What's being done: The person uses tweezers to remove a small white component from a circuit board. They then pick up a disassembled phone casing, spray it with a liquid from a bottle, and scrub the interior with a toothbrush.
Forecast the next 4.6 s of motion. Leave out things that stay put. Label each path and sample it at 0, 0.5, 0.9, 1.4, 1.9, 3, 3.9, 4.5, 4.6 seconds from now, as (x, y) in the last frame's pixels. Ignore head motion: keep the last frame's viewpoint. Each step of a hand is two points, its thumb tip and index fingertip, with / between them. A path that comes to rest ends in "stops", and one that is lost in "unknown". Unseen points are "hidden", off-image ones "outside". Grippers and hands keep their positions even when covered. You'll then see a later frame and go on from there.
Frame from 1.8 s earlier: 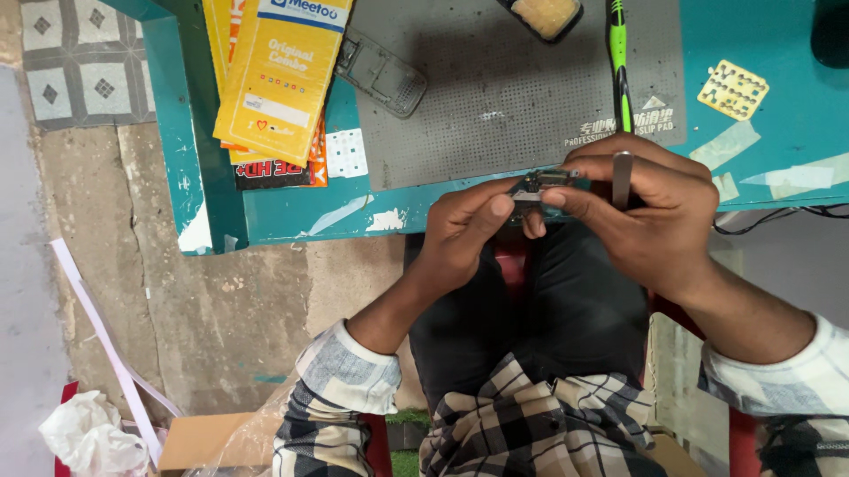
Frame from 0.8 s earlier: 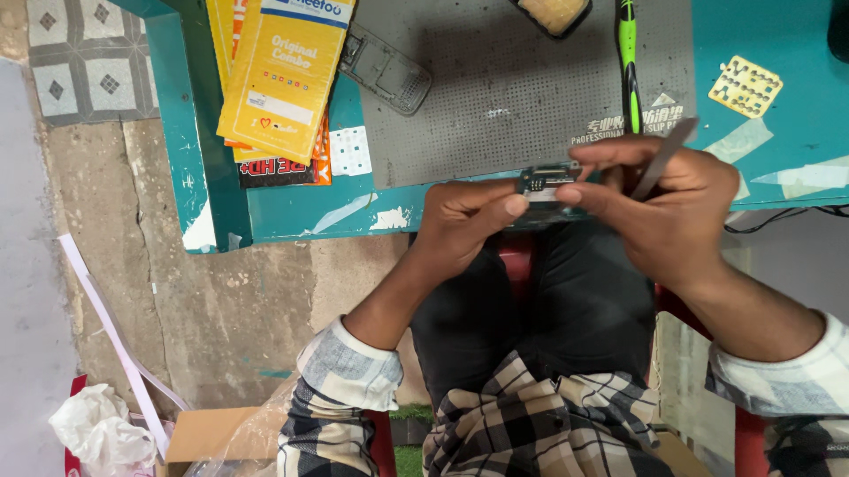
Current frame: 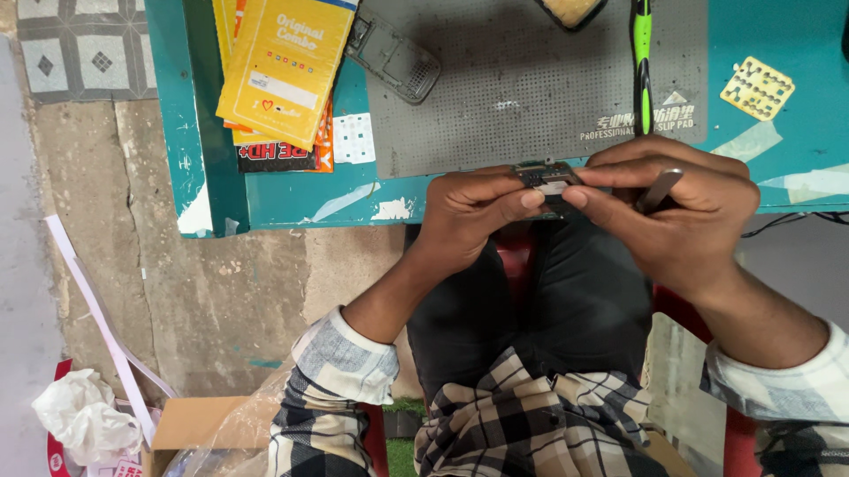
green phone circuit board: (552, 189) (557, 186) (541, 179) (543, 181) (537, 190) (542, 206) (538, 197) (539, 199) (545, 195)
metal tweezers: (655, 193) (665, 162) (691, 114) (719, 151) (704, 209) (696, 202) (665, 183) (639, 216) (652, 205)
left hand: (529, 198)/(543, 190) (532, 199)/(546, 179) (513, 171)/(530, 149) (525, 187)/(535, 160) (539, 205)/(536, 180) (543, 216)/(544, 195) (539, 208)/(533, 183) (537, 214)/(533, 187) (530, 213)/(539, 183)
right hand: (573, 188)/(584, 167) (579, 175)/(585, 163) (665, 111)/(622, 113) (760, 128)/(710, 131) (661, 212)/(670, 198) (661, 214)/(671, 194) (580, 195)/(593, 161) (568, 206)/(582, 190) (571, 195)/(583, 188)

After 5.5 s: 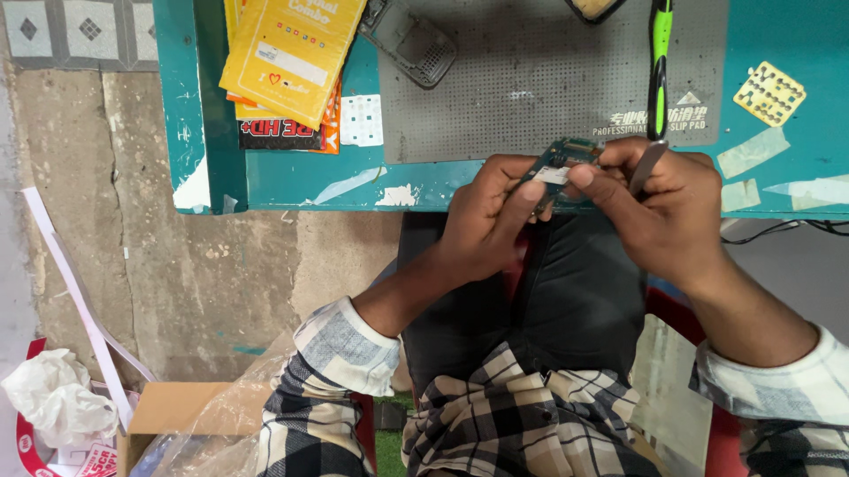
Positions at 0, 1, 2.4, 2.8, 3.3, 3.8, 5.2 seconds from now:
green phone circuit board: (557, 176) (553, 167) (539, 150) (541, 153) (543, 169) (537, 159) (533, 105)
metal tweezers: (645, 170) (626, 181) (599, 144) (602, 145) (602, 167) (652, 110) (772, 6)
left hand: (536, 190)/(547, 169) (534, 174)/(545, 159) (533, 154)/(538, 159) (538, 160)/(537, 164) (532, 166)/(538, 174) (521, 145)/(538, 154) (552, 105)/(552, 71)
right hand: (584, 171)/(591, 169) (565, 178)/(577, 171) (568, 162)/(560, 173) (573, 165)/(569, 176) (571, 179)/(567, 181) (621, 145)/(624, 98) (830, 34)/outside

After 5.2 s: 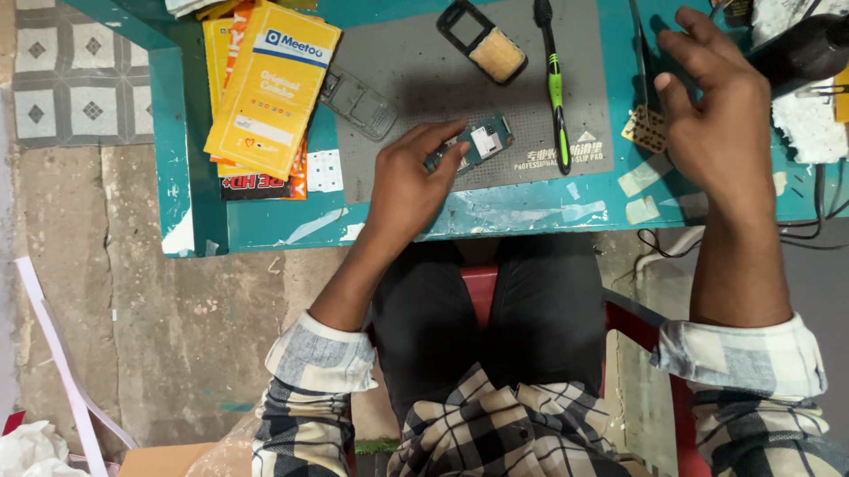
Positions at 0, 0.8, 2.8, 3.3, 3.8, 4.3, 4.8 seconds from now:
grey phone casing: (357, 103) (357, 103) (415, 176) (428, 173) (422, 181) (415, 192) (416, 196)
clear spray bottle: hidden hidden hidden hidden hidden (668, 130) (690, 118)
left hand: (465, 143)/(462, 118) (330, 149)/(334, 125) (451, 223)/(367, 103) (453, 210)/(381, 100) (460, 233)/(379, 120) (458, 241)/(376, 129) (464, 244)/(384, 130)
right hand: (659, 78)/(665, 33) (384, 89)/outside unknown

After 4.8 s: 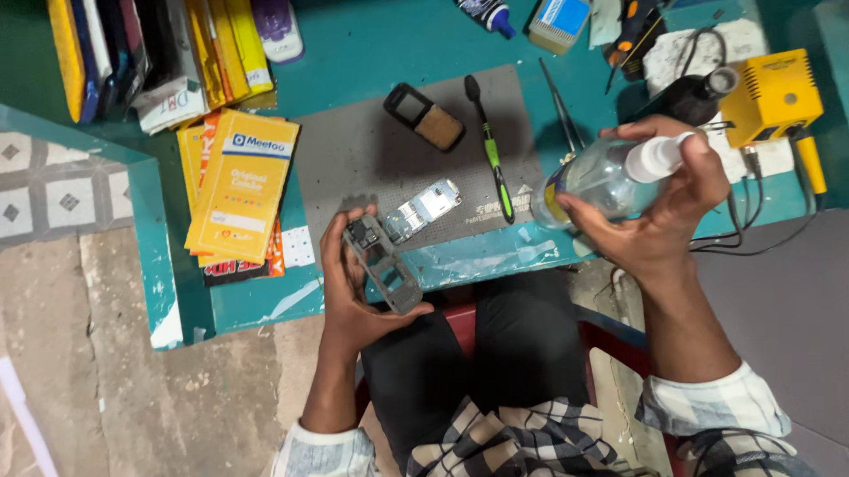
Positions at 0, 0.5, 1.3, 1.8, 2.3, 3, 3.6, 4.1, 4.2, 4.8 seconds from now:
grey phone casing: (383, 265) (387, 276) (400, 282) (400, 287) (400, 288) (399, 291) stops
clear spray bottle: (608, 180) (602, 322) (493, 353) (491, 354) (482, 344) (474, 340) (478, 358) (485, 372) (484, 371) (477, 358)
left hand: (434, 308)/(342, 216) (437, 330)/(349, 224) (444, 342)/(361, 243) (445, 344)/(363, 245) (440, 349)/(364, 246) (438, 349)/(365, 248) (439, 350)/(361, 251) (439, 351)/(361, 251) (439, 350)/(363, 251) (438, 357)/(365, 251)
right hand: (563, 195)/(697, 152) (648, 319)/(635, 187) (471, 366)/(455, 294) (467, 364)/(452, 298) (457, 344)/(441, 275) (450, 342)/(426, 272) (454, 361)/(433, 293) (462, 385)/(441, 318) (461, 383)/(438, 320) (465, 379)/(424, 319)

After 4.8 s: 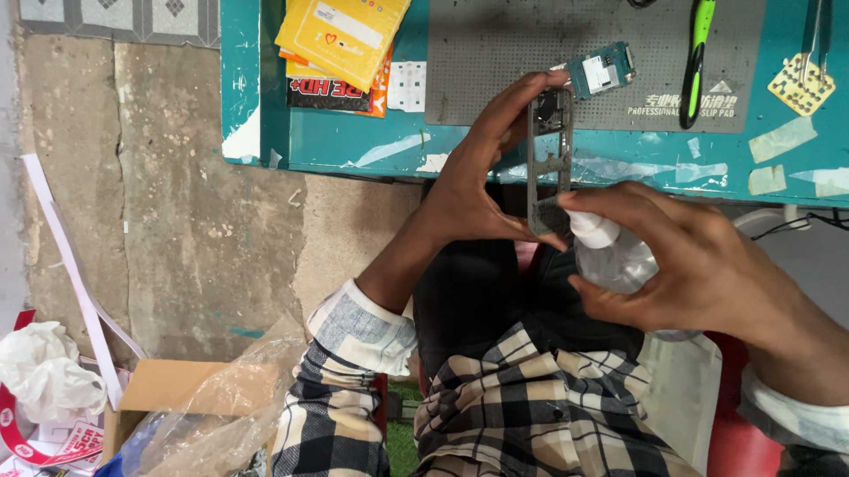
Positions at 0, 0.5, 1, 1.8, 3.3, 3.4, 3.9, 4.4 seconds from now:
grey phone casing: (549, 162) (547, 162) (543, 168) (517, 144) (512, 192) (514, 193) (554, 207) (578, 226)
clear spray bottle: (621, 262) (622, 244) (632, 209) (622, 270) (591, 300) (591, 298) (652, 288) (638, 294)
left hand: (558, 251)/(532, 88) (555, 246)/(532, 86) (554, 250)/(536, 85) (557, 215)/(472, 94) (571, 230)/(449, 197) (569, 234)/(451, 197) (578, 272)/(515, 165) (576, 301)/(560, 164)
right hand: (585, 283)/(569, 200) (579, 260)/(563, 155) (574, 219)/(570, 95) (565, 282)/(565, 175) (545, 302)/(590, 233) (545, 301)/(592, 232) (595, 300)/(635, 217) (603, 309)/(602, 242)

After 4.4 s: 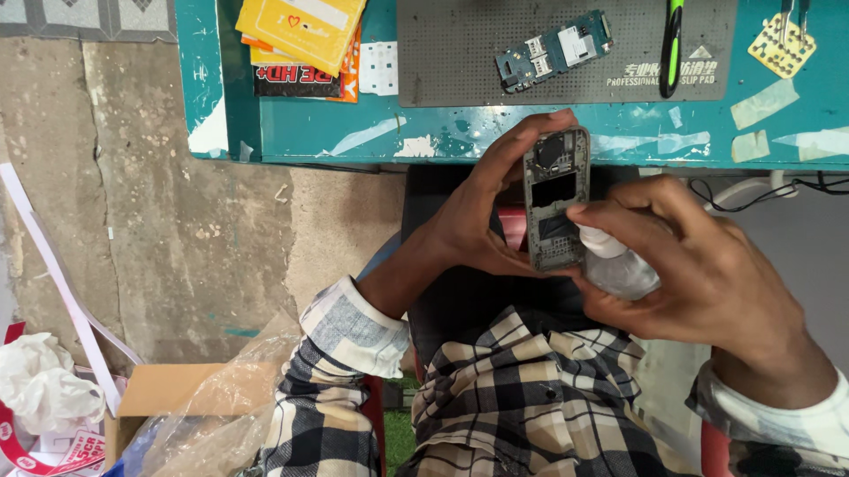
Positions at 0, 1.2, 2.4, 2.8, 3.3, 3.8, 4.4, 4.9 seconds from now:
grey phone casing: (557, 199) (561, 201) (577, 219) (583, 219) (569, 217) (547, 184) (531, 157) (528, 155)
clear spray bottle: (621, 265) (638, 262) (658, 254) (662, 254) (682, 272) outside outside outside
green and black toothbrush: (675, 8) (675, 8) (675, 8) (675, 8) (675, 8) (675, 8) (675, 8) outside
left hand: (561, 276)/(534, 134) (560, 283)/(546, 132) (568, 301)/(572, 150) (577, 300)/(579, 149) (562, 294)/(573, 143) (561, 261)/(530, 111) (558, 230)/(496, 82) (559, 233)/(488, 77)
right hand: (587, 283)/(582, 214) (594, 287)/(606, 204) (615, 261)/(635, 172) (616, 258)/(646, 169) (708, 293)/(777, 168) outside outside outside

